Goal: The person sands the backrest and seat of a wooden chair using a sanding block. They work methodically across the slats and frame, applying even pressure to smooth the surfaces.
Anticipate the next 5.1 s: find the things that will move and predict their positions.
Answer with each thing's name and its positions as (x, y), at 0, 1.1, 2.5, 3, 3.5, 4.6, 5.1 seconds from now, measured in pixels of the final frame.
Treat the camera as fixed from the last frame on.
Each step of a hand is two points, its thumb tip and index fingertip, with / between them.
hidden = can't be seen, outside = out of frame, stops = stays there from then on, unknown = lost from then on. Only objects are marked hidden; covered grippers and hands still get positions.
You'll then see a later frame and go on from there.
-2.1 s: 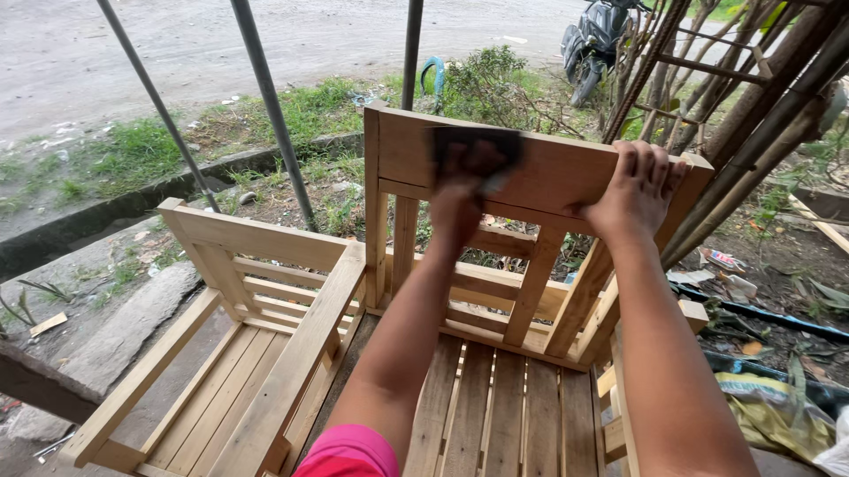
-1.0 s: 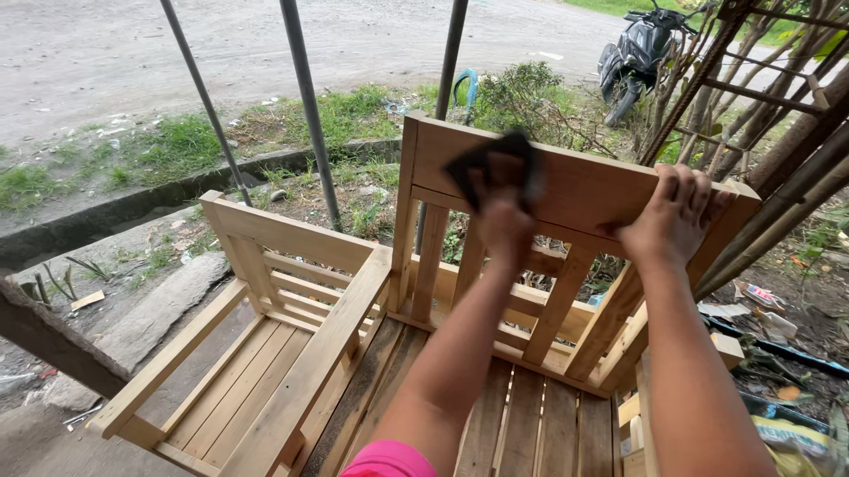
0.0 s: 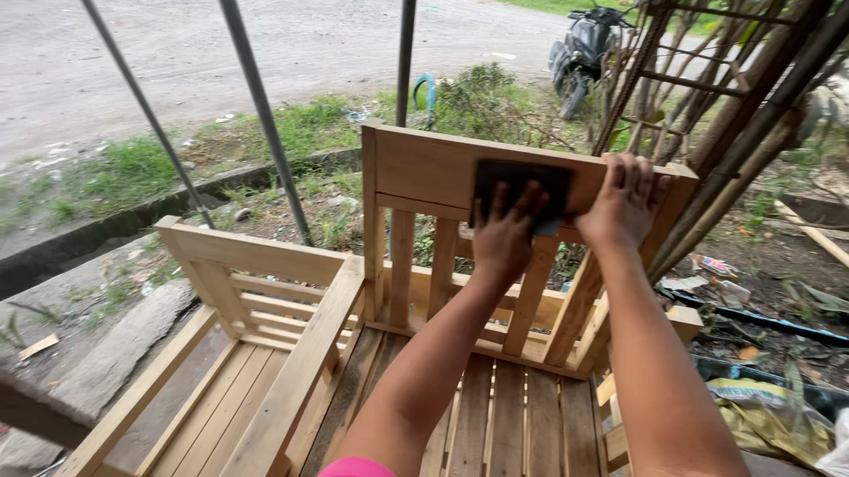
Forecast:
black sandpaper sheet: (523, 195) (380, 146) (440, 154) (503, 171) (544, 171) (575, 182) (624, 181)
left hand: (498, 212)/(516, 191) (424, 176)/(412, 169) (457, 187)/(482, 167) (500, 199)/(532, 188) (544, 199)/(578, 189) (587, 227)/(615, 210) (621, 225)/(639, 208)
right hand: (585, 213)/(611, 155) (560, 212)/(620, 153) (637, 217)/(694, 169) (647, 225)/(682, 173) (644, 223)/(680, 174) (668, 209)/(661, 198) (690, 208)/(648, 202)

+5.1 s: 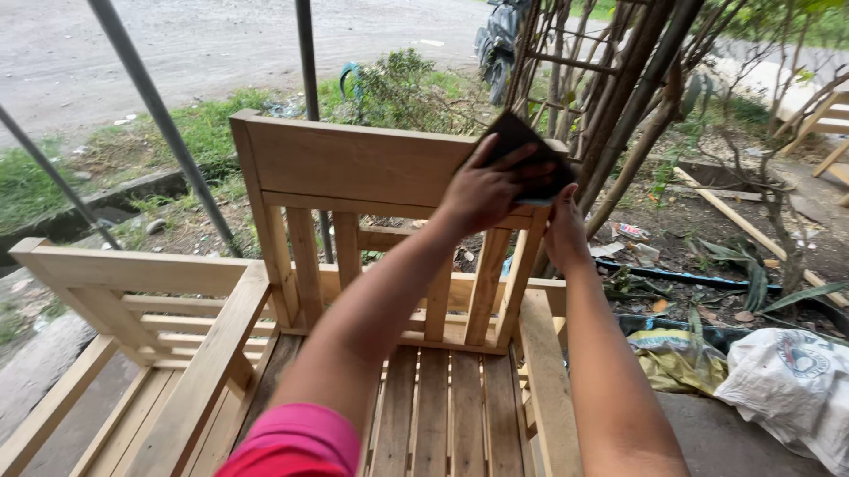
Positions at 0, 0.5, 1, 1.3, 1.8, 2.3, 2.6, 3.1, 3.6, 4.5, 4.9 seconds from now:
black sandpaper sheet: (520, 159) (519, 172) (516, 196) (491, 203) (324, 177) (480, 206) (322, 181) (354, 190) (375, 202) (348, 206) (369, 212)
left hand: (521, 202)/(536, 184) (516, 217)/(540, 195) (503, 235)/(526, 210) (500, 241)/(516, 215) (335, 209)/(355, 188) (482, 232)/(505, 210) (353, 200)/(361, 184) (348, 218)/(376, 197) (376, 228)/(389, 200) (371, 220)/(372, 203) (384, 222)/(380, 195)
right hand: (579, 181)/(547, 178) (594, 184)/(545, 174) (600, 181)/(552, 174) (593, 184)/(552, 175) (552, 193)/(551, 184) (519, 196)/(564, 168) (524, 232)/(559, 176) (452, 200)/(476, 116) (481, 196)/(469, 122) (447, 206)/(474, 131) (451, 202)/(471, 128)

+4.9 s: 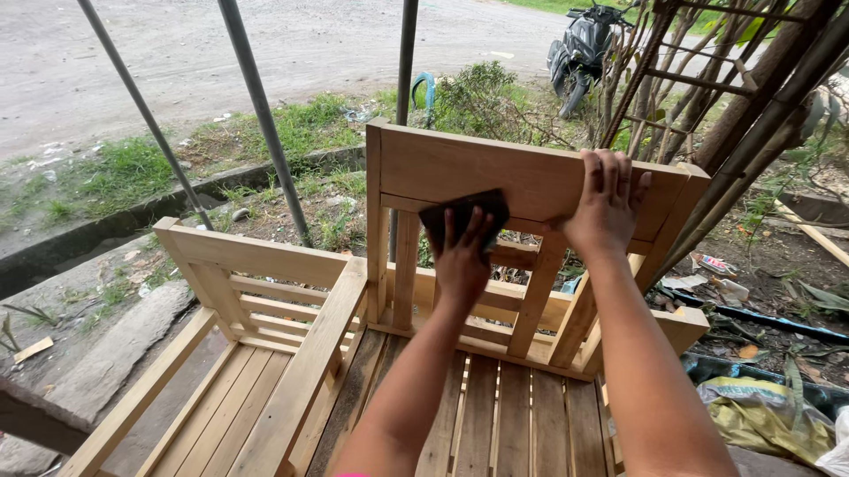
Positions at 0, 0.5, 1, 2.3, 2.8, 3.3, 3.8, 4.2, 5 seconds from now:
black sandpaper sheet: (464, 221) (508, 212) (441, 201) (398, 192) (577, 223) (373, 264) (390, 424) (414, 377) (397, 438)
left hand: (478, 232)/(477, 206) (500, 232)/(518, 207) (450, 213)/(459, 193) (410, 219)/(432, 197) (598, 258)/(610, 242) (393, 277)/(400, 251) (407, 464)/(412, 422) (430, 400)/(439, 367) (428, 452)/(424, 414)
right hand: (549, 219)/(585, 146) (552, 219)/(584, 151) (548, 218)/(583, 151) (581, 193)/(580, 158) (598, 190)/(588, 156) (567, 195)/(593, 153) (433, 454)/(445, 413) (438, 452)/(449, 415) (452, 450)/(458, 417)

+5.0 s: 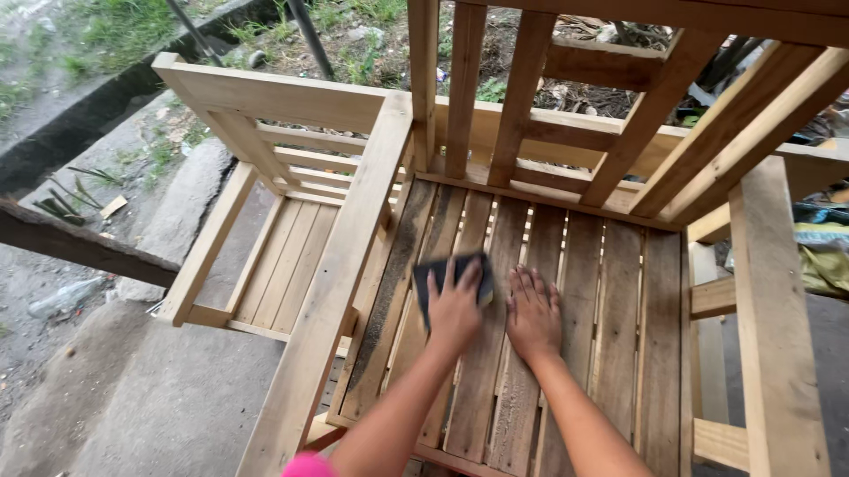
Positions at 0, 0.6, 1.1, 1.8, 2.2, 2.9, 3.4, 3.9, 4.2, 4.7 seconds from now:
black sandpaper sheet: (452, 286) (446, 314) (408, 307) (422, 298) (465, 295) (488, 275) (445, 244) (455, 221) (445, 249) (450, 244)
left hand: (484, 299)/(479, 265) (471, 330)/(474, 294) (430, 331)/(424, 287) (431, 330)/(438, 295) (433, 325)/(456, 294) (464, 338)/(458, 267) (419, 254)/(413, 220) (431, 221)/(419, 194) (420, 251)/(417, 221) (424, 240)/(419, 213)
right hand: (508, 297)/(514, 267) (508, 298)/(515, 267) (452, 274)/(461, 242) (459, 274)/(465, 241) (464, 282)/(468, 286) (493, 272)/(486, 268) (449, 266)/(453, 231) (451, 263)/(460, 242) (448, 266)/(455, 226) (449, 262)/(452, 232)

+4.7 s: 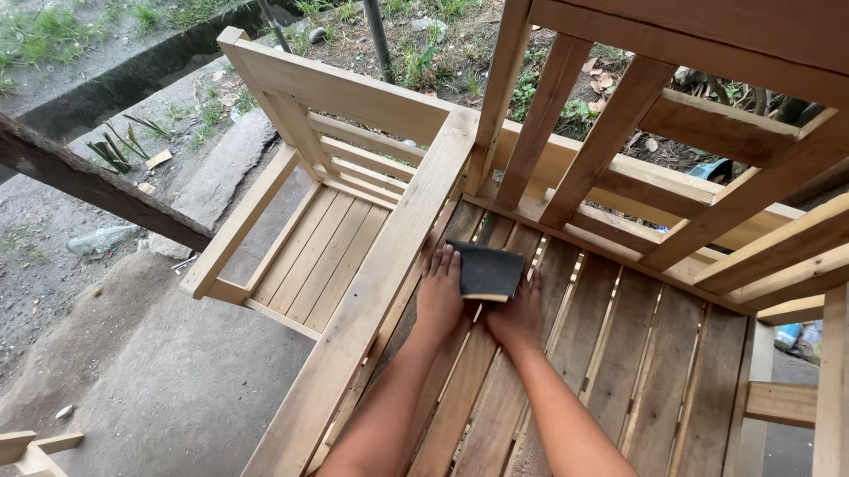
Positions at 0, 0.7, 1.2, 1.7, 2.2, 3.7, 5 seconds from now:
black sandpaper sheet: (486, 272) (495, 228) (495, 253) (498, 265) (492, 269) (497, 308) (534, 356)
left hand: (460, 263)/(459, 233) (465, 241)/(467, 216) (466, 250)/(467, 225) (470, 255)/(472, 228) (465, 258)/(466, 232) (481, 289)/(470, 257) (548, 283)/(545, 279)
right hand: (481, 291)/(490, 259) (483, 284)/(501, 252) (491, 283)/(526, 250) (487, 286)/(520, 250) (482, 293)/(520, 254) (527, 288)/(529, 271) (551, 303)/(550, 294)

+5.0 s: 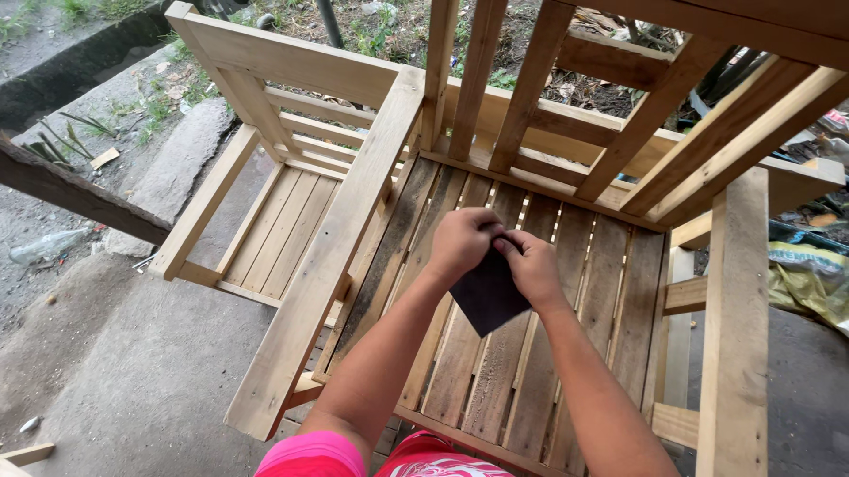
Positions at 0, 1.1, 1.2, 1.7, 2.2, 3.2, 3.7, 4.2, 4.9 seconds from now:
black sandpaper sheet: (491, 288) (526, 272) (518, 269) (518, 291) (495, 295) (506, 311) stops
left hand: (498, 221)/(496, 219) (449, 230)/(493, 249) (479, 237)/(508, 256) (498, 263)/(504, 248) (460, 264)/(457, 243) (480, 262)/(473, 265) (475, 263)/(464, 270) (471, 270)/(461, 276) (473, 272)/(461, 279)
right hand: (502, 240)/(502, 233) (549, 258)/(550, 257) (550, 259)/(548, 256) (552, 273)/(547, 264) (531, 284)/(543, 262) (522, 296)/(521, 277) stops

